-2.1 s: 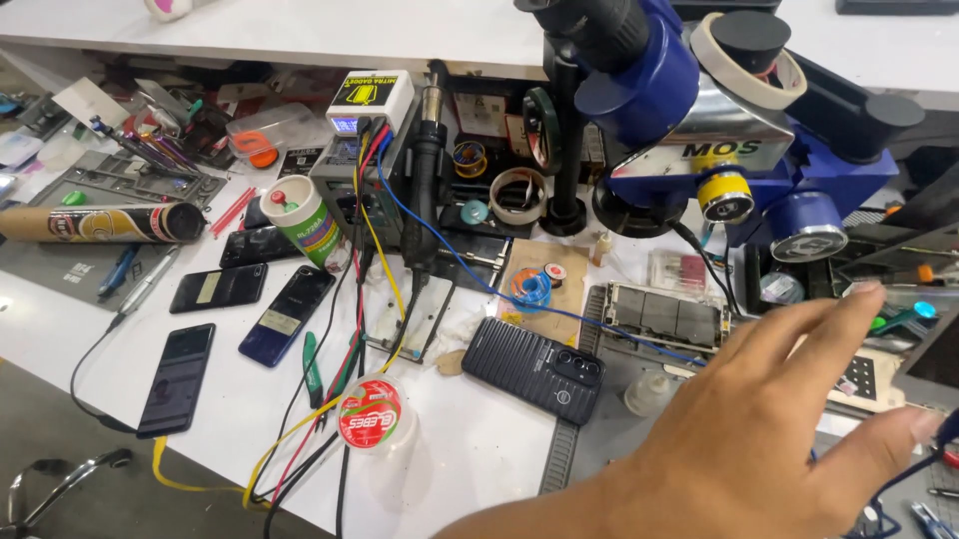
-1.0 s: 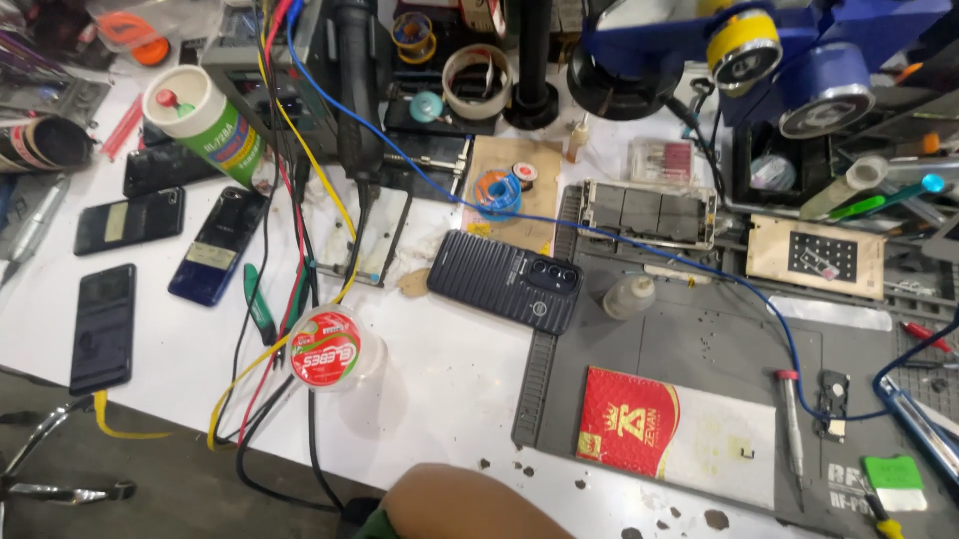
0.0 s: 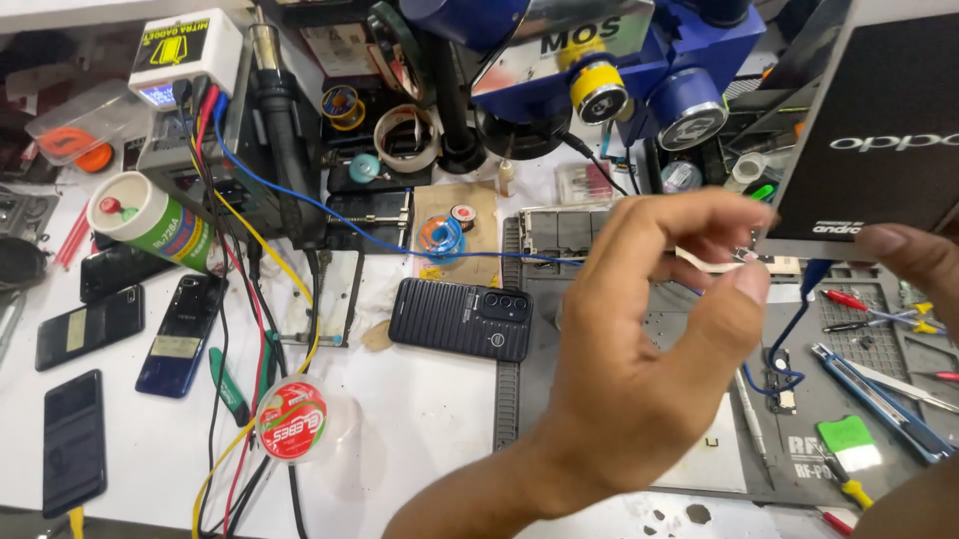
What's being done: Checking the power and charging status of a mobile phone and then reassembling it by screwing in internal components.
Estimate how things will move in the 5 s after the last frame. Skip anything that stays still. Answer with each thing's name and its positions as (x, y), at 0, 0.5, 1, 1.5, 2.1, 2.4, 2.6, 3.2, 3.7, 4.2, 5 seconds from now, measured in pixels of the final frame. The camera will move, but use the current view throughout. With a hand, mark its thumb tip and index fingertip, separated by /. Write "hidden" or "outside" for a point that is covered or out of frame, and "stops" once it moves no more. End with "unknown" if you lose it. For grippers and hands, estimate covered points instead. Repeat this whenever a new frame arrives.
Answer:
white Oppo smartphone: (877, 127) (842, 138) (796, 150) (785, 157) (777, 176) (764, 184) (760, 192) (688, 398) (643, 464) (638, 447) (639, 437)
blue charging cable: hidden (606, 212) (632, 208) (620, 215) (583, 227) (590, 216) (583, 222) (687, 343) (637, 391) (473, 396) (460, 533)
left hand: (753, 283)/(762, 232) (744, 244)/(761, 206) (739, 248)/(758, 214) (740, 257)/(758, 228) (744, 270)/(735, 268) (698, 244)/(699, 207) (699, 250)/(697, 214) (591, 451)/(580, 378) (568, 464)/(569, 434) (573, 460)/(565, 442) (596, 485)/(582, 421)

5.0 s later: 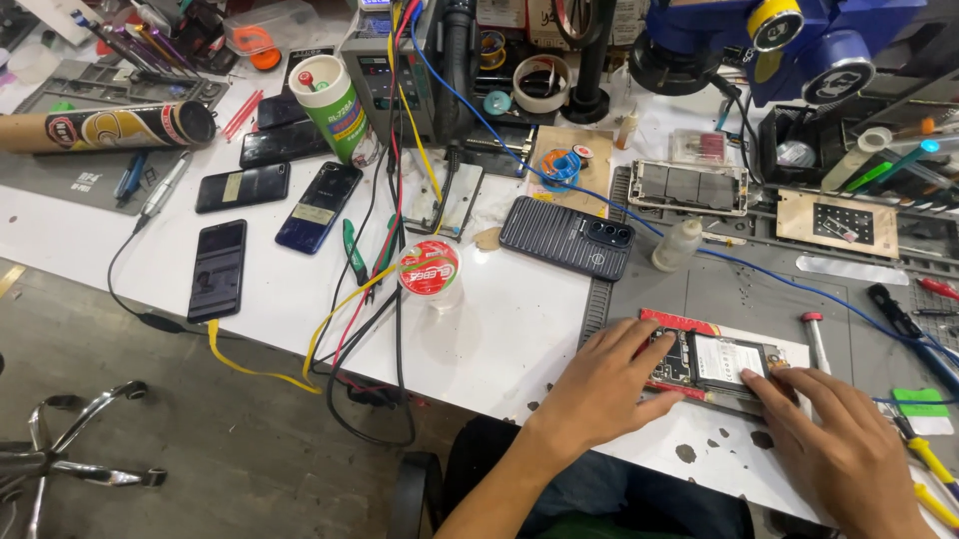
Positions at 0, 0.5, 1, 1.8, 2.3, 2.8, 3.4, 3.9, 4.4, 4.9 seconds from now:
white Oppo smartphone: (716, 364) (708, 354) (723, 357) (727, 324) (717, 330) (713, 338) (710, 331) stops
blue charging cable: (659, 234) (659, 234) (659, 234) (753, 249) (732, 246) (717, 247) (715, 244) (707, 243) stops
left hand: (671, 392)/(669, 336) (671, 385)/(665, 323) (678, 379)/(671, 335) (687, 289)/(697, 282) (677, 307)/(687, 274) (681, 320)/(688, 275) (677, 307)/(692, 266) (674, 295)/(689, 261) (673, 315)/(692, 274) (668, 294)/(694, 274)
right hand: (776, 413)/(749, 375) (762, 417)/(756, 380) (772, 404)/(785, 364) (794, 340)/(782, 313) (792, 363)/(770, 335) (795, 377)/(768, 355) (766, 396)/(753, 365) (750, 394)/(730, 365) stops

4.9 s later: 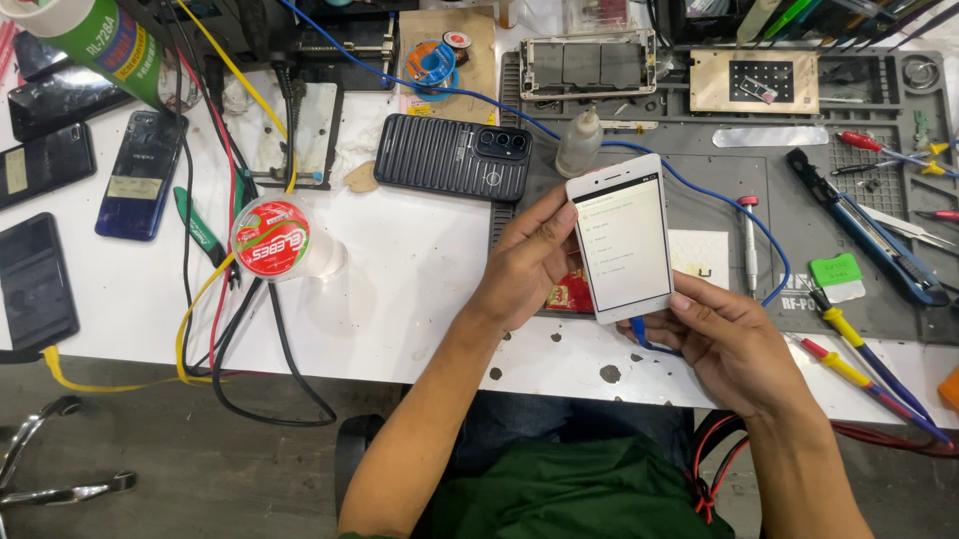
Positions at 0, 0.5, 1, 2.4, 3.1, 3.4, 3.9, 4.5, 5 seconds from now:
left hand: (571, 212)/(600, 179) (571, 211)/(599, 175) (582, 232)/(604, 182) (591, 230)/(600, 180) (582, 219)/(598, 181) (564, 219)/(599, 180) (613, 267)/(601, 158) (595, 257)/(600, 161) (590, 266)/(605, 162)

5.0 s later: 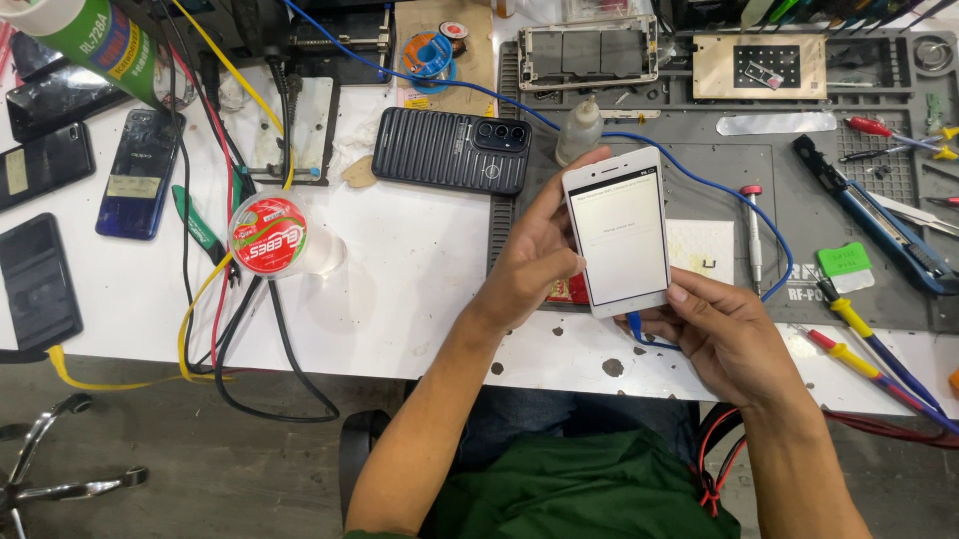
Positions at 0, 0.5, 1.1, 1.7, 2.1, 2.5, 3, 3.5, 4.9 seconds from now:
left hand: (588, 260)/(602, 154) (588, 256)/(602, 156) (590, 253)/(602, 155) (586, 223)/(609, 156) (586, 224)/(612, 155) (583, 223)/(611, 156) (579, 223)/(606, 155) (578, 222)/(603, 151) (589, 237)/(611, 179)

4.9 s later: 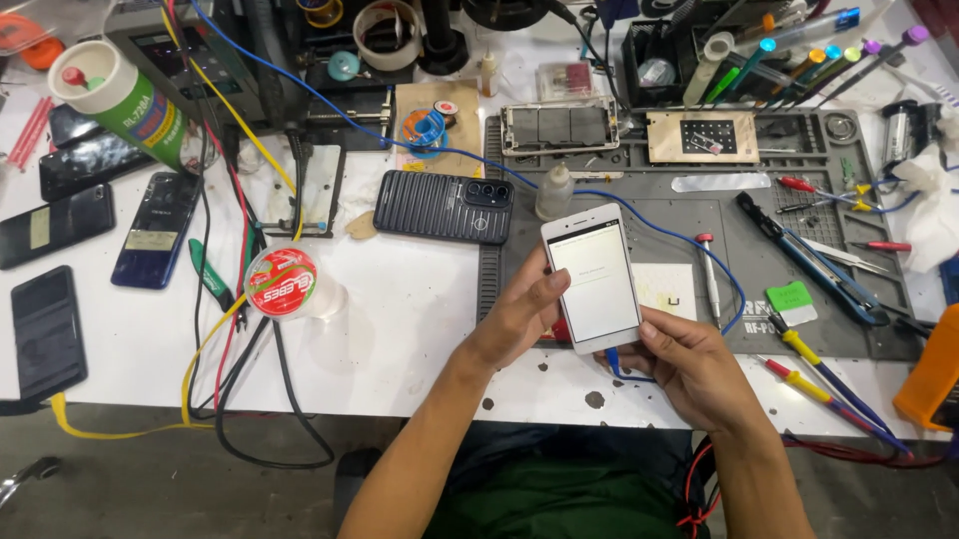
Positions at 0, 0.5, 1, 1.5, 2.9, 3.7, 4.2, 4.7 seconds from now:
left hand: (566, 279)/(584, 230) (571, 285)/(588, 236) (544, 265)/(594, 232) (548, 252)/(599, 233) (519, 260)/(577, 256) (525, 254)/(580, 244) (550, 240)/(600, 230) (560, 222)/(606, 228)

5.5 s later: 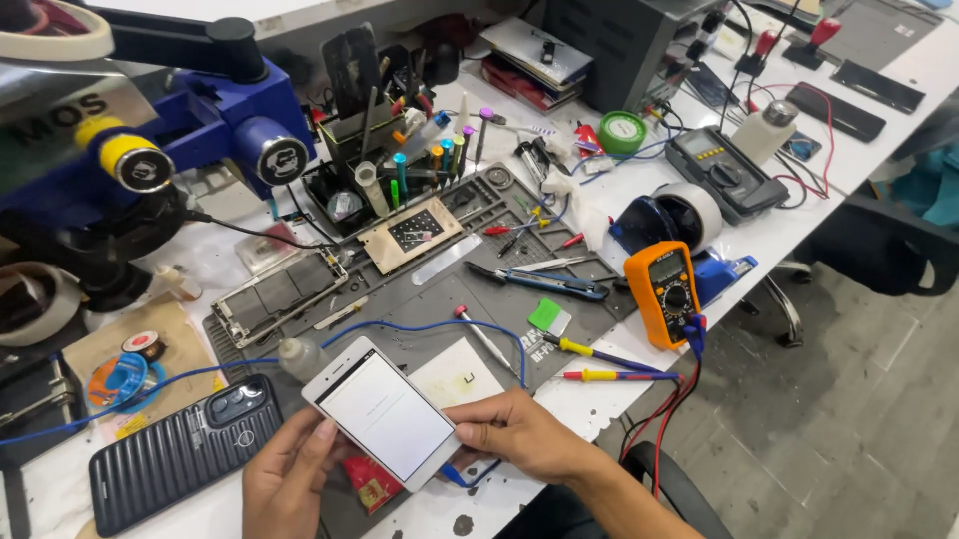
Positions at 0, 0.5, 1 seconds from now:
white Oppo smartphone: (382, 413) (394, 412) (396, 395)
left hand: (329, 429)/(333, 404) (332, 429)/(344, 395) (351, 436)/(343, 374)
right hand: (456, 438)/(429, 422) (468, 431)/(444, 411) (464, 418)/(443, 399)

